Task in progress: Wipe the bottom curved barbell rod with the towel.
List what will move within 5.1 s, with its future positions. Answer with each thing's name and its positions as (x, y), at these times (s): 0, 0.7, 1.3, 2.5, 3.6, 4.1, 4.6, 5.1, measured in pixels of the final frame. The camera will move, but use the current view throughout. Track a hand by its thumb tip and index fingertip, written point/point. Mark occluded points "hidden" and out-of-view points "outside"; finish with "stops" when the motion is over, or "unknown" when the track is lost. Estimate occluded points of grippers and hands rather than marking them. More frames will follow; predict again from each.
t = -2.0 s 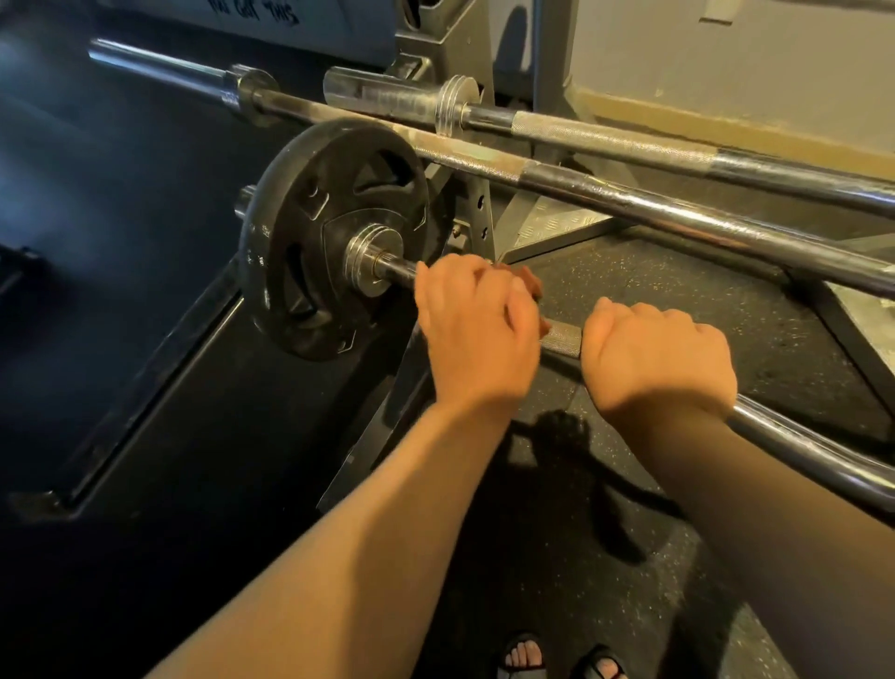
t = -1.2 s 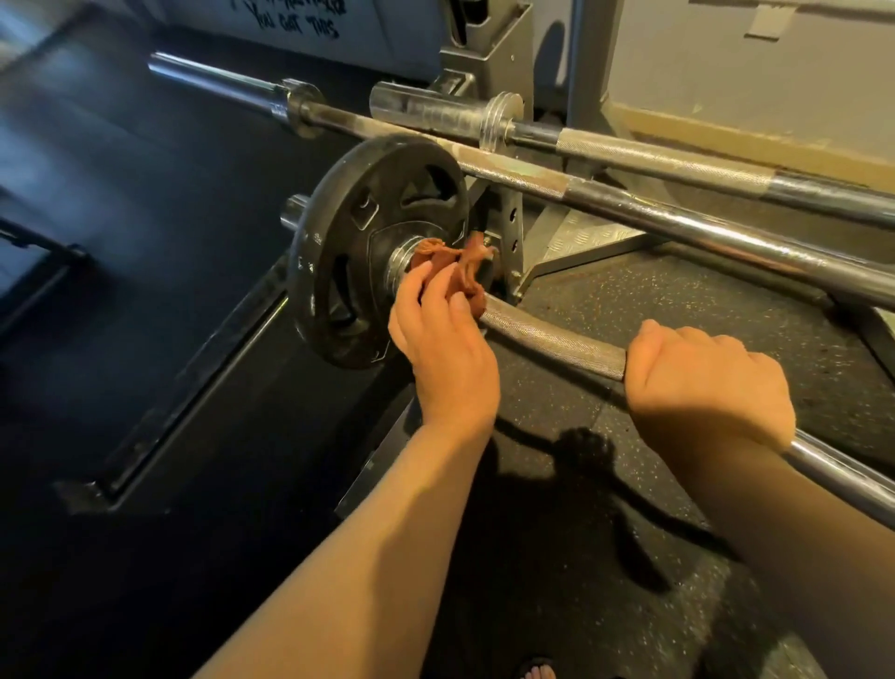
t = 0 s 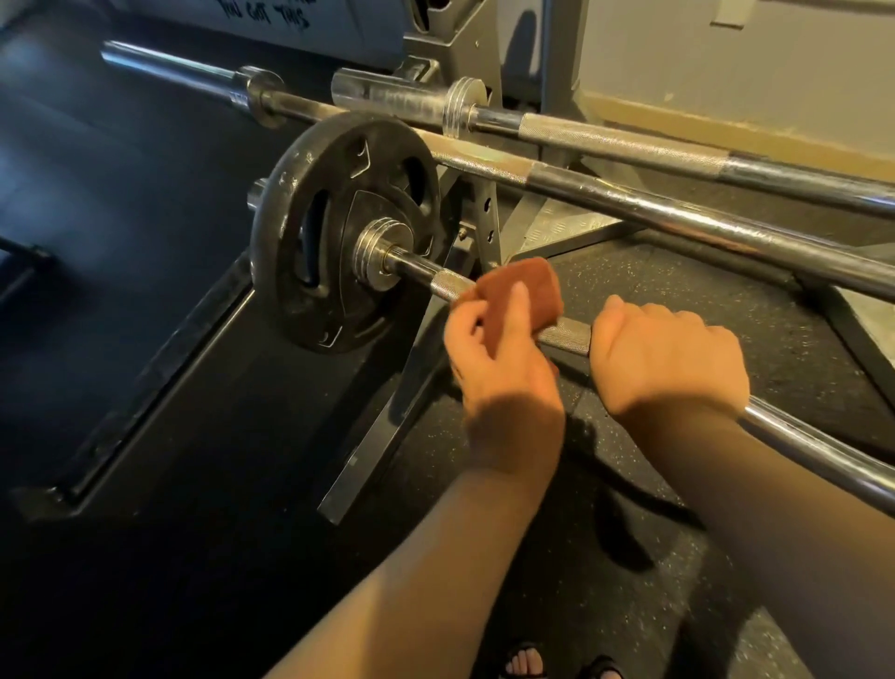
reddish-brown towel: (517, 298) (496, 287) (485, 273) (495, 285) (548, 301) (554, 296) (562, 125) (556, 165)
left hand: (535, 312)/(510, 281) (506, 315)/(509, 279) (479, 296)/(480, 267) (540, 315)/(557, 287) (593, 345)/(585, 304) (583, 334)/(590, 307) (558, 151)/(562, 145) (598, 176)/(595, 173)
right hand: (619, 310)/(626, 319) (619, 312)/(627, 323) (621, 311)/(626, 322) (621, 300)/(633, 321) (624, 286)/(621, 317) (630, 290)/(624, 308) (630, 294)/(623, 286) (697, 205)/(681, 187)

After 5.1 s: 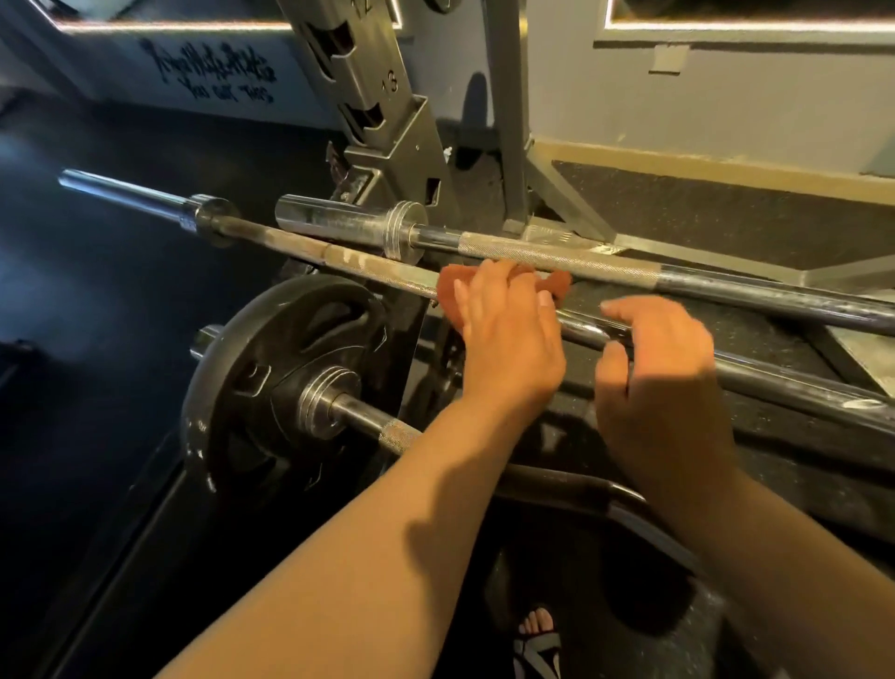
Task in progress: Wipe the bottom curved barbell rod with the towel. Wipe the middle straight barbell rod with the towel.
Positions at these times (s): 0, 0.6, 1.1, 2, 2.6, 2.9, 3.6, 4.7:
reddish-brown towel: (496, 288) (546, 296) (552, 325) (576, 328) (644, 364) (649, 328) (653, 357) (861, 399)
left hand: (538, 301)/(537, 290) (565, 318)/(574, 289) (508, 306)/(528, 289) (504, 305)/(525, 293) (536, 290)/(555, 284) (558, 284)/(558, 312) (593, 295)/(575, 327) (663, 314)/(641, 351)
right hand: (634, 340)/(617, 317) (595, 309)/(589, 290) (591, 370)/(610, 326) (585, 321)/(594, 297) (651, 359)/(668, 321) (591, 332)/(612, 317) (654, 356)/(664, 329) (820, 410)/(843, 357)

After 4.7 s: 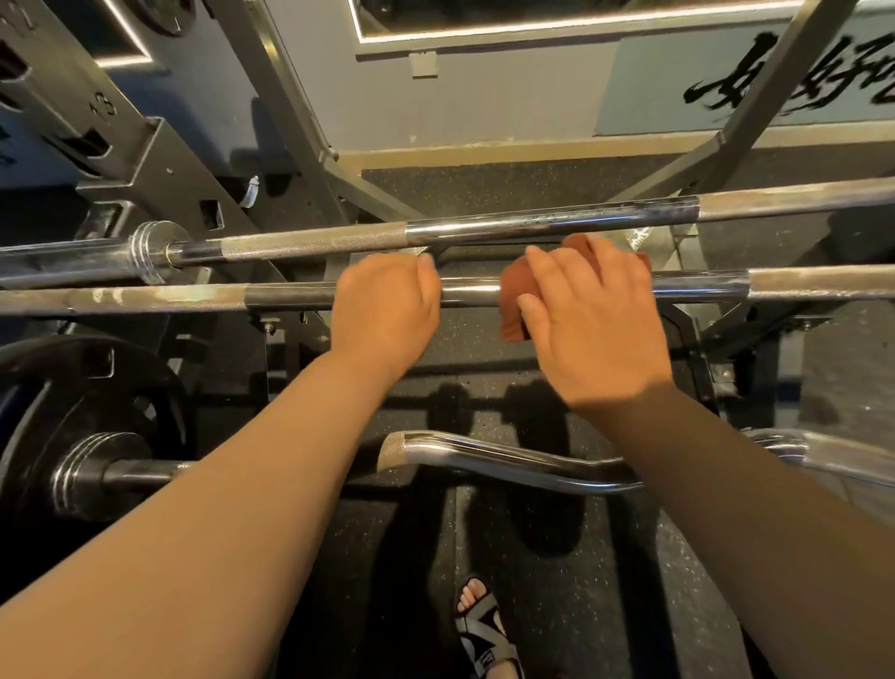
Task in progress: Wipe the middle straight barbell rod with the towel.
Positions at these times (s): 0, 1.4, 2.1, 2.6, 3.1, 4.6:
reddish-brown towel: (559, 280) (555, 294) (612, 272) (616, 272) (657, 274) (651, 264)
left hand: (414, 260)/(412, 298) (475, 250)/(458, 297) (473, 251)/(456, 297) (471, 252)/(456, 297) (498, 246)/(486, 287) (535, 263)/(517, 284)
right hand: (534, 297)/(545, 255) (544, 261)/(560, 278) (561, 304)/(576, 257) (568, 297)/(577, 257) (596, 310)/(617, 250) (577, 289)/(574, 262)

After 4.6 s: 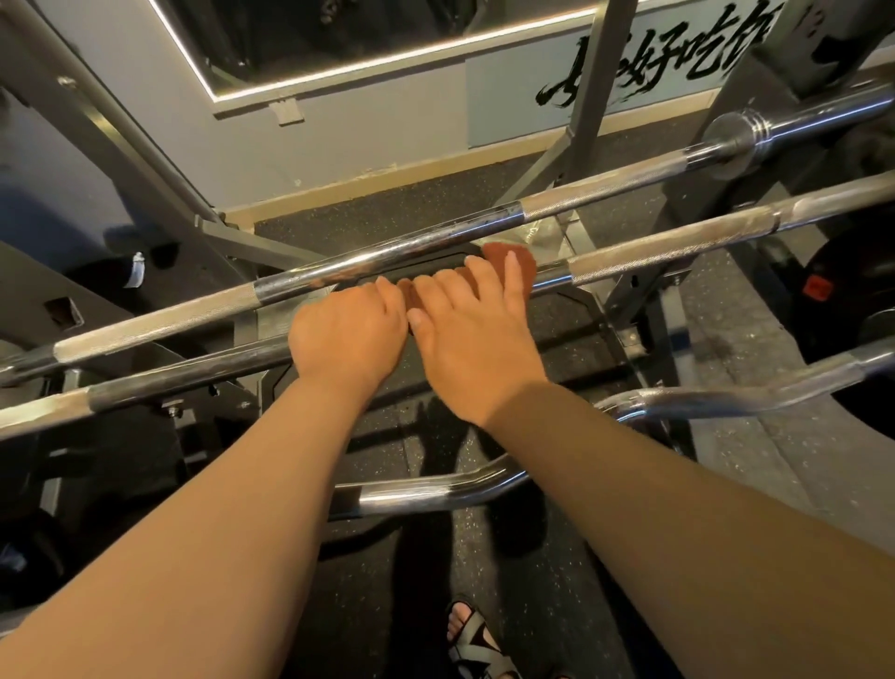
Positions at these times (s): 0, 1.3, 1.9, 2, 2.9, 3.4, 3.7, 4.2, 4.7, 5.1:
reddish-brown towel: (482, 273) (469, 307) (456, 286) (424, 307) (453, 284) (443, 285) (407, 309) (441, 301) (417, 305) (351, 308)
left hand: (385, 294)/(377, 317) (338, 291)/(340, 335) (340, 292)/(339, 331) (339, 291)/(338, 332) (340, 296)/(337, 340) (338, 295)/(343, 335) (340, 296)/(349, 329) (385, 281)/(375, 268) (389, 308)/(373, 289) (364, 298)/(294, 299)
right hand: (420, 312)/(420, 285) (469, 300)/(472, 274) (425, 337)/(420, 289) (425, 315)/(424, 289) (405, 311)/(399, 282) (404, 306)/(418, 303) (414, 316)/(411, 280) (458, 324)/(420, 260) (438, 297)/(410, 247) (385, 301)/(352, 282)

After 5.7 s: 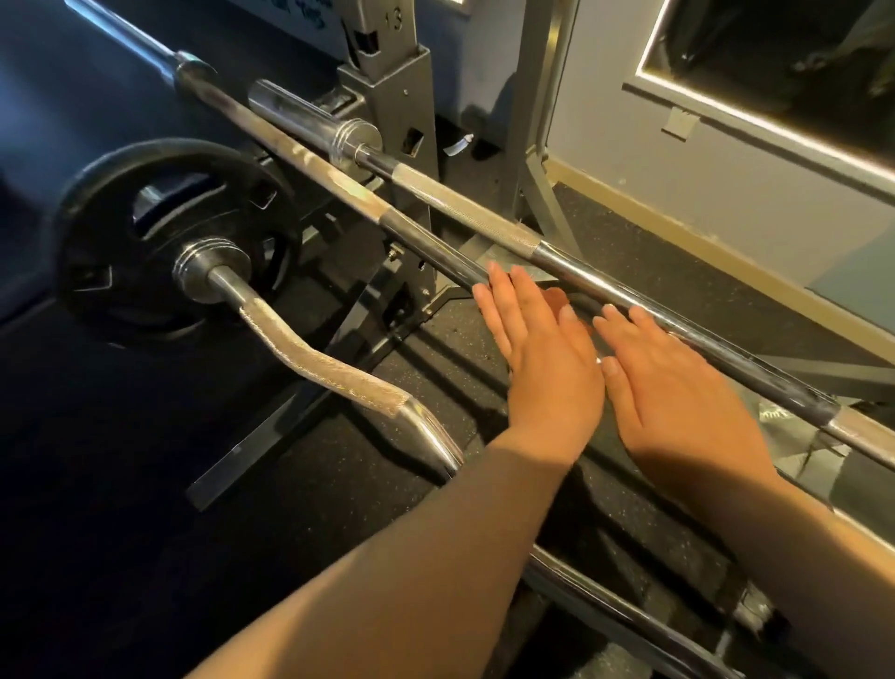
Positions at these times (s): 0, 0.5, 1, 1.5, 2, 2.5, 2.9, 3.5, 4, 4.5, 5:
reddish-brown towel: (545, 304) (519, 280) (450, 246) (415, 225) (454, 245) (437, 234) (423, 226) (403, 213) (403, 217) (375, 198) (346, 175)
left hand: (564, 305)/(513, 261) (542, 294)/(489, 250) (489, 260)/(425, 230) (456, 238)/(389, 226) (486, 235)/(474, 210) (452, 227)/(428, 197) (430, 215)/(411, 189) (430, 214)/(378, 183) (438, 226)/(378, 227) (415, 214)/(356, 216) (375, 198)/(328, 189)
right hand: (607, 359)/(600, 307) (606, 352)/(592, 327) (529, 300)/(509, 282) (528, 298)/(516, 275) (529, 298)/(517, 273) (530, 300)/(523, 276) (526, 308)/(519, 273) (462, 274)/(461, 233) (470, 300)/(462, 233) (467, 272)/(465, 236) (471, 271)/(472, 247)

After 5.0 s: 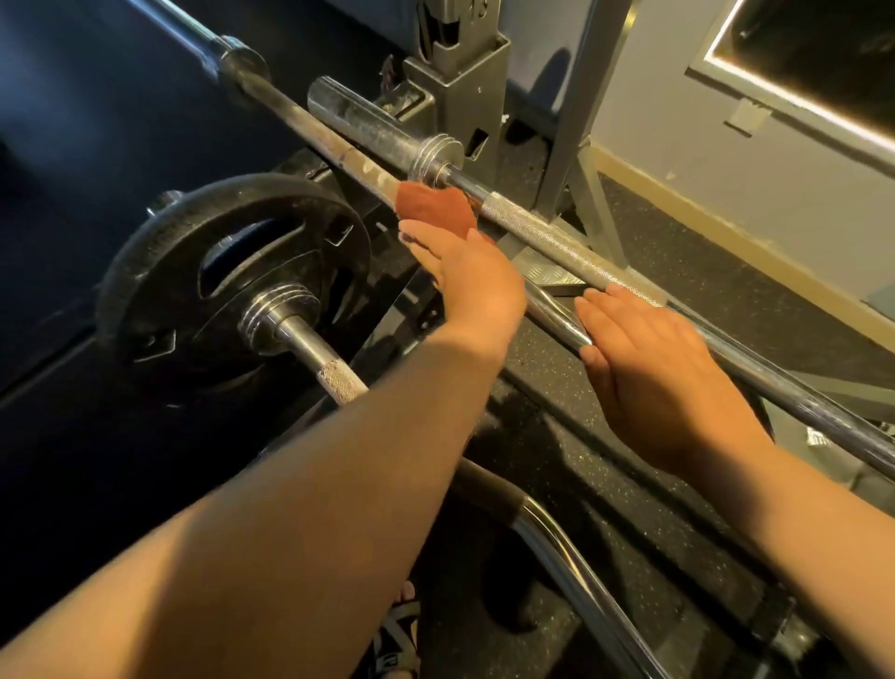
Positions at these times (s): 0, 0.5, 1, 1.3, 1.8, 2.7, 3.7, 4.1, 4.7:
reddish-brown towel: (436, 211) (507, 262) (471, 246) (449, 227) (457, 236) (468, 235) (468, 228) (468, 222) (442, 210)
left hand: (472, 242)/(412, 225) (516, 274)/(460, 229) (493, 252)/(486, 214) (475, 243)/(481, 214) (489, 250)/(499, 235) (487, 248)/(492, 238) (470, 231)/(480, 243) (468, 220)/(476, 235) (470, 226)/(471, 215)
right hand: (592, 344)/(579, 302) (579, 354)/(578, 319) (507, 276)/(515, 280) (506, 283)/(517, 286) (506, 284)/(515, 280) (499, 276)/(557, 209) (497, 278)/(514, 263) (501, 276)/(519, 264) (499, 283)/(527, 262)

